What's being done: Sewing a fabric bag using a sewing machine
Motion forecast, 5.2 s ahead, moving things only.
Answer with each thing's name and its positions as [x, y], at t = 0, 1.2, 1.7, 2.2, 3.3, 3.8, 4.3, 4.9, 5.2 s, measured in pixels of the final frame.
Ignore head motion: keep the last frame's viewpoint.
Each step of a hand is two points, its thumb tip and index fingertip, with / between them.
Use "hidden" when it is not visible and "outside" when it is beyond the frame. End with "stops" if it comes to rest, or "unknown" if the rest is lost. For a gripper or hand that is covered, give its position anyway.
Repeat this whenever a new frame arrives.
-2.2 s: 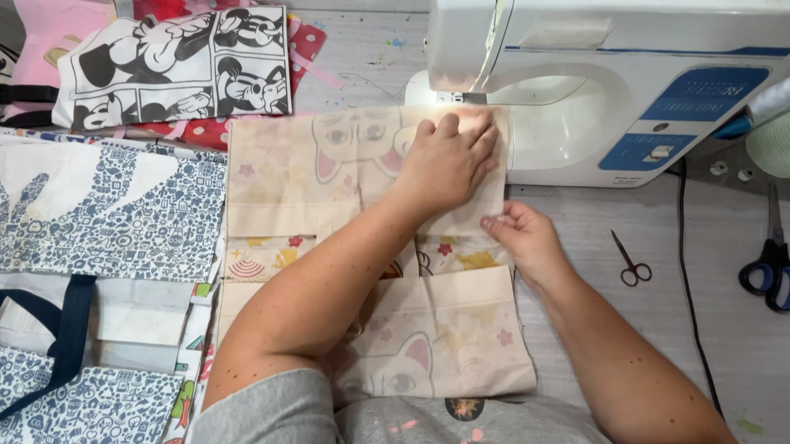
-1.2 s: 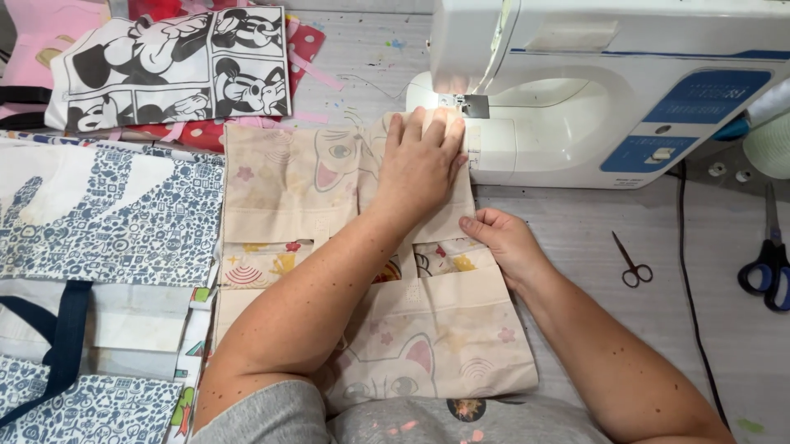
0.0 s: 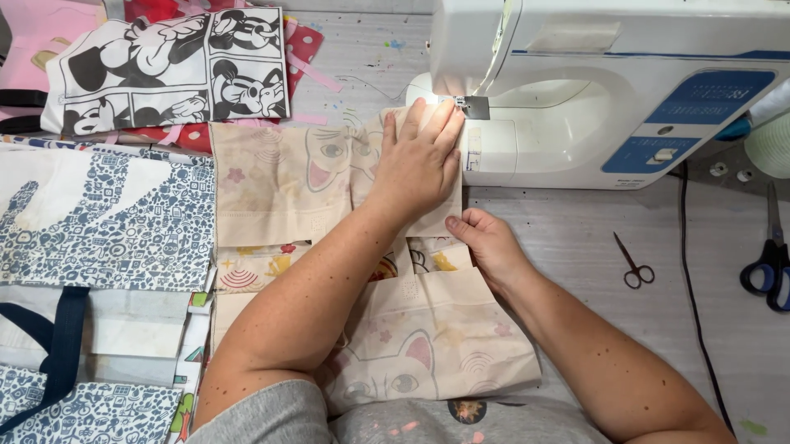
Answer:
right hand: [450, 220]/[455, 228] [534, 58]/[522, 56] [519, 87]/[513, 75] [652, 171]/[654, 162] [483, 203]/[480, 190] [457, 245]/[462, 207] [457, 208]/[451, 216] [446, 222]/[446, 232] [438, 224]/[443, 234]

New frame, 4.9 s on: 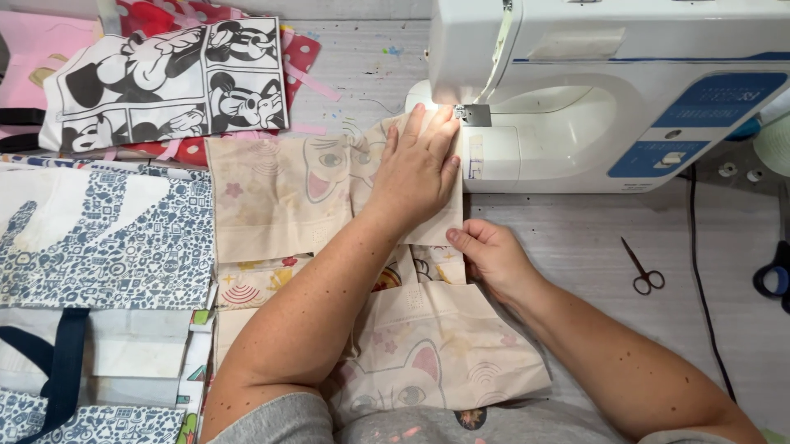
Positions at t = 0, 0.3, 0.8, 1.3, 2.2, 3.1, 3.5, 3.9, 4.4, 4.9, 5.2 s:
beige cat-print fabric bag: [358, 269] [357, 266] [355, 264] [354, 262] [353, 257] [353, 252] [353, 251] [353, 248] stops
left hand: [456, 160]/[456, 124] [456, 160]/[455, 126] [455, 156]/[453, 130] [455, 151]/[452, 127] [449, 170]/[445, 158] [450, 173]/[449, 141] [449, 172]/[448, 137] [449, 191]/[447, 136] [444, 185]/[454, 146] stops
right hand: [448, 231]/[449, 242] [441, 234]/[446, 244] [443, 234]/[446, 243] [446, 230]/[449, 240] [441, 219]/[445, 225] [449, 213]/[452, 221] [449, 208]/[452, 215] [451, 206]/[453, 214] [447, 199]/[446, 205] [454, 196]/[448, 199] [455, 195]/[449, 194]

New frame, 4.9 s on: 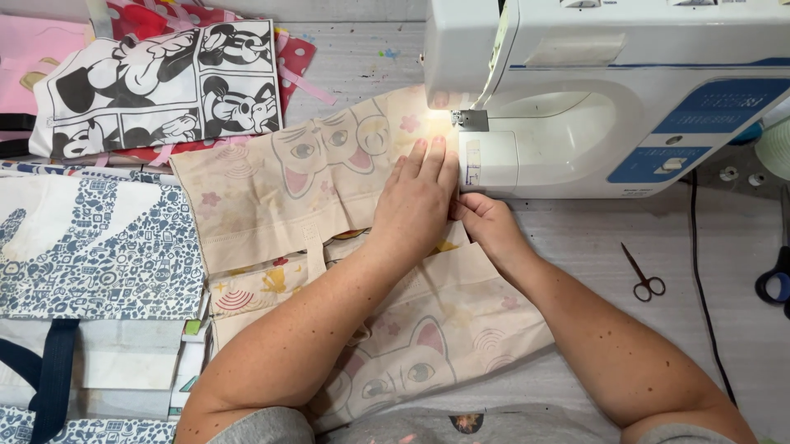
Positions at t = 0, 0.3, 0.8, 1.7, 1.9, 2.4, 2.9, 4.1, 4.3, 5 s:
beige cat-print fabric bag: [349, 250] [350, 250] [350, 247] [347, 244] [347, 244] [346, 242] [345, 240] [341, 233] [340, 231] [339, 226]
left hand: [442, 193]/[452, 152] [442, 193]/[452, 149] [445, 190]/[454, 156] [445, 183]/[455, 154] [447, 181]/[455, 152] [452, 179]/[456, 146] [449, 177]/[454, 143] [451, 166]/[452, 151] [451, 163]/[450, 151] [450, 158]/[448, 147]
right hand: [452, 203]/[446, 205] [453, 201]/[447, 200] [459, 197]/[452, 199] [457, 261]/[448, 251] [457, 258]/[446, 256] [454, 259]/[442, 252] [457, 254]/[447, 248] [448, 251]/[445, 248] [447, 248]/[450, 245] [443, 247]/[447, 245]

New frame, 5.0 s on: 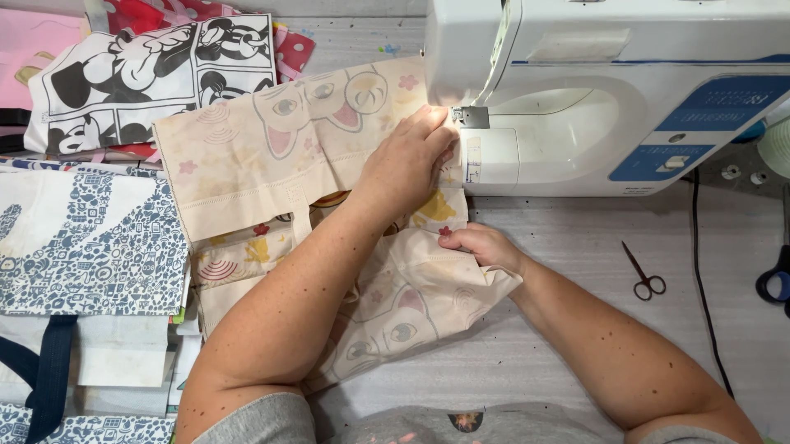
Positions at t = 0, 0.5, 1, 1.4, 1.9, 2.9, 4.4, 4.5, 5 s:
beige cat-print fabric bag: [338, 222] [338, 219] [335, 215] [335, 213] [334, 210] [332, 204] [329, 195] stops
left hand: [450, 153]/[448, 143] [445, 161]/[448, 161] [479, 191]/[458, 143] [480, 192]/[457, 141] [479, 191]/[456, 138] [465, 167]/[459, 133] [458, 155]/[454, 129] stops
right hand: [442, 243]/[447, 242] [450, 241]/[452, 244] [436, 247]/[430, 246] [437, 243]/[432, 244] [435, 238]/[431, 236] [436, 242]/[444, 247] [418, 238]/[412, 240] [419, 236]/[410, 239] [420, 231]/[413, 236]

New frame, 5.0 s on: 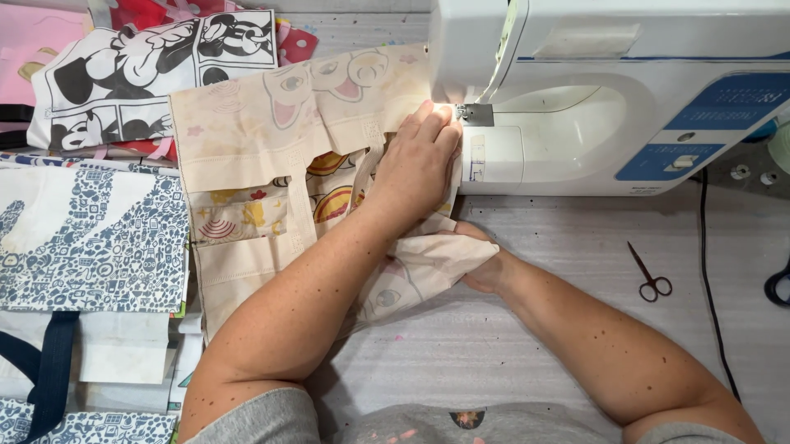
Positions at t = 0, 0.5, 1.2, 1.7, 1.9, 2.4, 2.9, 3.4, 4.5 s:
left hand: [459, 149]/[457, 130] [459, 144]/[451, 139] [459, 135]/[448, 136] stops
right hand: [422, 230]/[415, 235] [420, 223]/[422, 239] [423, 225]/[414, 236] [427, 219]/[416, 230] [596, 162]/[601, 164] [662, 190]/[682, 164] [667, 195]/[672, 171] [666, 194]/[672, 171] [662, 195]/[690, 162]

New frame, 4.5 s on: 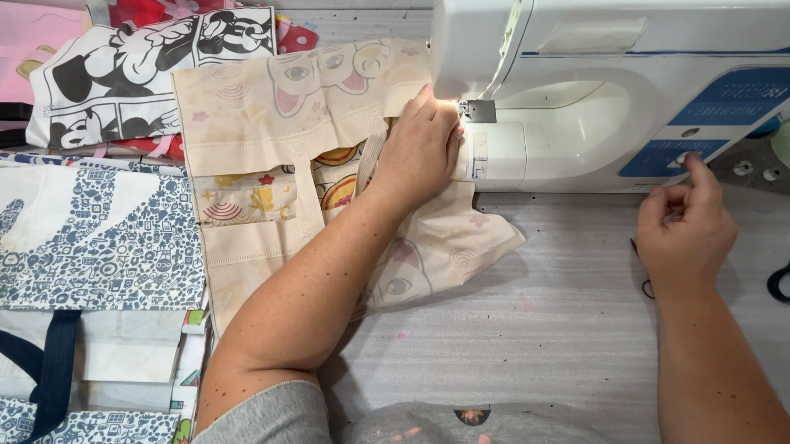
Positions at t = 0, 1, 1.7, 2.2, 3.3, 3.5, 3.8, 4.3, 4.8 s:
left hand: [455, 127]/[448, 135] [459, 133]/[449, 136] [457, 137]/[449, 142] [458, 134]/[450, 135] [455, 126]/[445, 132] [456, 124]/[446, 131] [454, 124]/[445, 129] [457, 121]/[447, 129] [459, 118]/[451, 117]
right hand: [662, 190]/[691, 157] [661, 190]/[672, 167] [660, 189]/[680, 161] [655, 194]/[671, 169] [475, 260]/[477, 224] [529, 197]/[493, 200] [487, 191]/[474, 197] [489, 192]/[474, 194] [488, 198]/[474, 196]

